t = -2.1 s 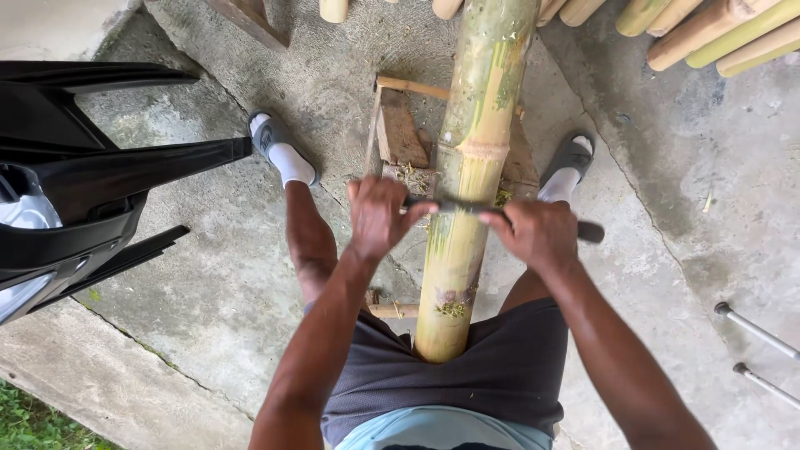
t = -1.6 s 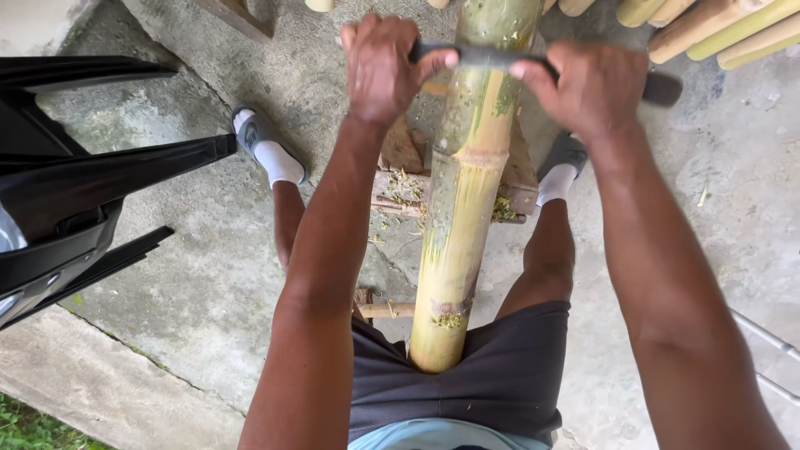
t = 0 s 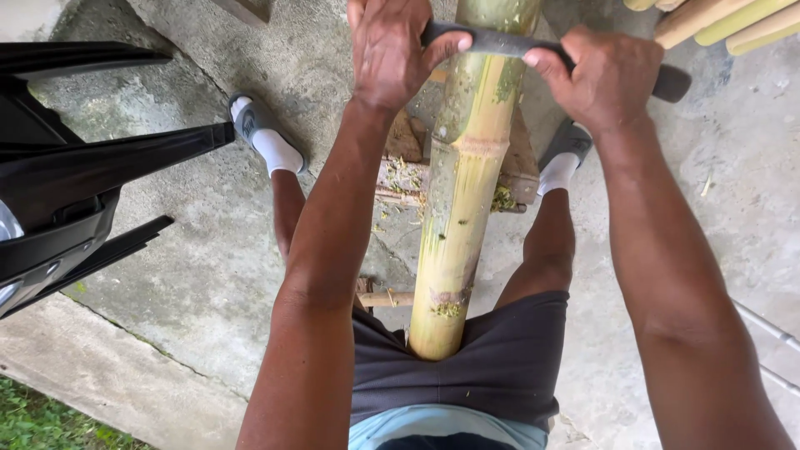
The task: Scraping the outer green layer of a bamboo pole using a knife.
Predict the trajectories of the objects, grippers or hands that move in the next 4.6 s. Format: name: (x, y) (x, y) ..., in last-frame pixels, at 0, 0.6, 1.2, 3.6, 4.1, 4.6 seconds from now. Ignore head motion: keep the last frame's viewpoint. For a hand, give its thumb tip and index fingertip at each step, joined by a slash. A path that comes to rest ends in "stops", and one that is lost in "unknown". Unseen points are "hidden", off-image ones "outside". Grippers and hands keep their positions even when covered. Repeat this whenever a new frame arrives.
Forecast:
long machete knife: (506, 44) (468, 232) (502, 26) (509, 61) (509, 147) (519, 32)
left hand: (472, 46)/(424, 35) (434, 231)/(397, 225) (475, 34)/(435, 14) (490, 71)/(438, 55) (492, 142)/(444, 134) (499, 37)/(454, 26)
right hand: (535, 65)/(580, 77) (481, 237)/(514, 245) (538, 50)/(572, 52) (534, 84)/(561, 98) (527, 159)/(553, 174) (536, 55)/(568, 76)

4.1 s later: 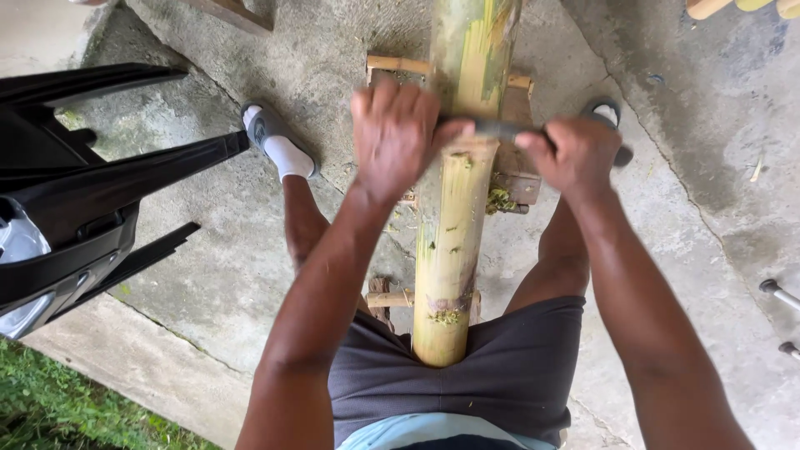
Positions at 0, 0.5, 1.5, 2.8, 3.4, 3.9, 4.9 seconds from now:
long machete knife: (498, 129) (498, 4) (486, 28) (487, 19) (483, 88) (491, 35) (490, 21)
left hand: (474, 124)/(425, 119) (471, 12)/(426, 5) (453, 26)/(411, 7) unknown
right hand: (520, 140)/(553, 153) (522, 27)/(561, 46) (509, 46)/(558, 62) (515, 39)/(562, 48) (507, 100)/(550, 116) (518, 57)/(555, 61) (510, 55)/(556, 68)

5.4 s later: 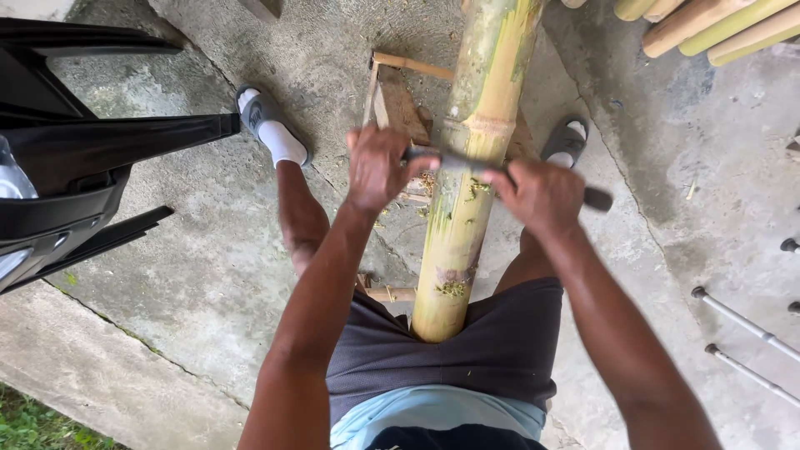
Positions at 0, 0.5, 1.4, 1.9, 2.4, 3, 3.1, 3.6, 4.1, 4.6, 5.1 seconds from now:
long machete knife: (472, 165) (468, 189) (471, 214) (505, 118) (472, 239) (483, 197) (482, 195) (469, 238) (502, 119) (475, 246) (469, 240)
left hand: (435, 167)/(401, 163) (437, 190)/(400, 186) (455, 212)/(417, 213) (492, 116)/(453, 104) (459, 235)/(425, 235) (472, 195)/(441, 190) (470, 187)/(438, 185) (456, 232)/(423, 231) (457, 123)/(419, 115) (444, 248)/(411, 241) (448, 256)/(417, 227)
right hand: (482, 176)/(518, 190) (479, 199)/(512, 211) (488, 217)/(511, 228) (511, 134)/(534, 152) (484, 241)/(505, 250) (492, 203)/(514, 214) (495, 199)/(511, 207) (483, 238)/(505, 248) (506, 133)/(545, 150) (488, 256)/(522, 266) (491, 249)/(513, 255)

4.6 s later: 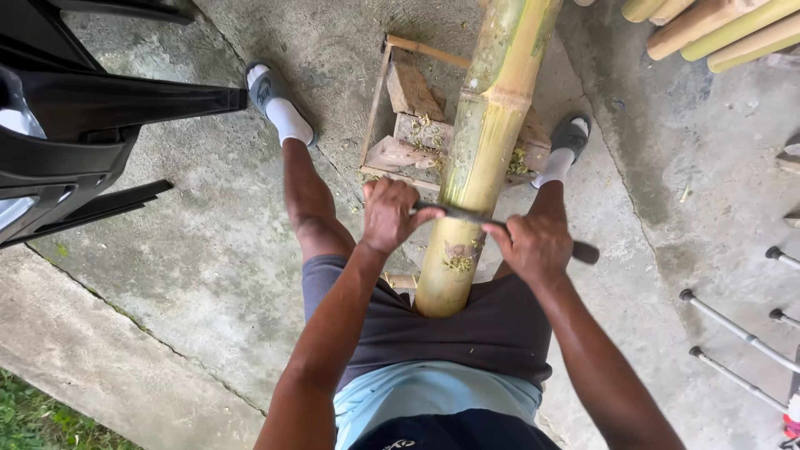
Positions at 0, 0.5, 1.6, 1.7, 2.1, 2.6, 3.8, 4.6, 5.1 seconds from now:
long machete knife: (472, 216) (467, 211) (517, 62) (507, 73) (514, 49) (471, 81) (502, 33) (457, 49) (472, 70)
thick, partly scraped green bamboo pole: (495, 99) (495, 99) (478, 115) (475, 115) (481, 113) (488, 132) (484, 109) (481, 95) (487, 118)
left hand: (443, 216)/(411, 209) (447, 221)/(419, 189) (468, 225)/(416, 202) (474, 226)/(416, 199) (475, 242)/(423, 211) (479, 250)/(427, 218) (480, 246)/(425, 214) (481, 236)/(429, 208) (479, 246)/(428, 217)
right hand: (485, 226)/(516, 238) (488, 220)/(508, 229) (505, 145)/(516, 152) (506, 149)/(509, 158) (543, 102)/(533, 123) (532, 101)/(531, 118) (528, 112)/(524, 128) (522, 105)/(522, 115) (532, 110)/(536, 125)

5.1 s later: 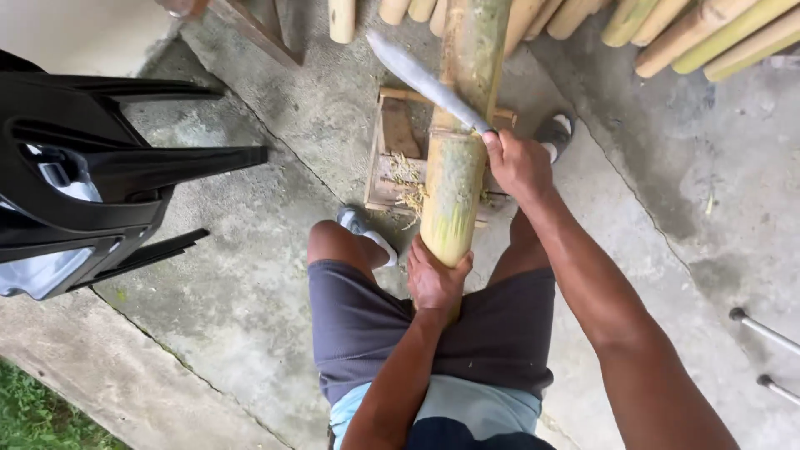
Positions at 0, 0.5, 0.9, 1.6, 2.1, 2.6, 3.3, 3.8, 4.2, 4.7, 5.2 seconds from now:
long machete knife: (440, 95) (511, 48) (436, 104) (471, 71) (423, 149) (482, 55) (440, 106) (501, 55) (449, 85) (481, 62) (448, 109)
right hand: (497, 122)/(507, 137) (512, 105)/(518, 125) (507, 118)/(515, 135) (499, 119)/(503, 135) (490, 157)/(498, 166) (497, 121)/(508, 140) (499, 116)/(515, 137) (505, 106)/(515, 126) (503, 119)/(512, 134) (513, 104)/(519, 126) (501, 133)/(512, 149)

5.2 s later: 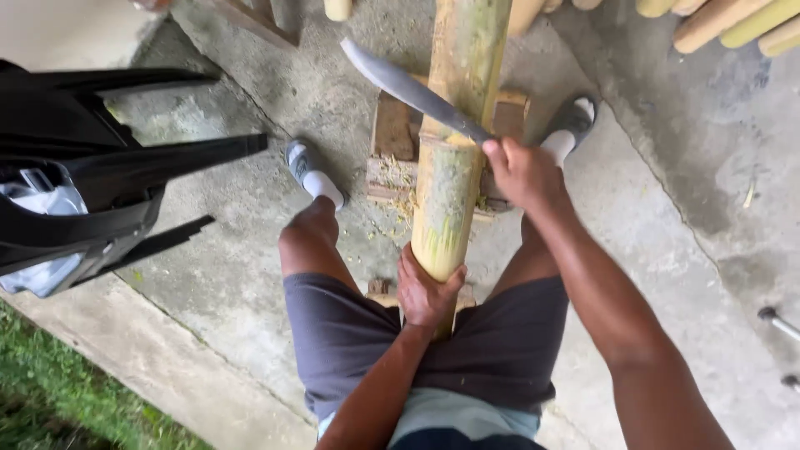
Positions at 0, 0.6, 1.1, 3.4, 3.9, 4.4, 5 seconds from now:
long machete knife: (428, 101) (433, 101) (463, 70) (475, 35) (464, 112) (476, 29) (461, 111)
thick, partly scraped green bamboo pole: (452, 141) (451, 142) (453, 140) (448, 159) stops
right hand: (490, 130)/(506, 144) (492, 134)/(505, 149) (492, 138)/(502, 155) (497, 52)/(510, 44) (480, 124)/(512, 132) (505, 32)/(524, 36) (478, 122)/(517, 134)

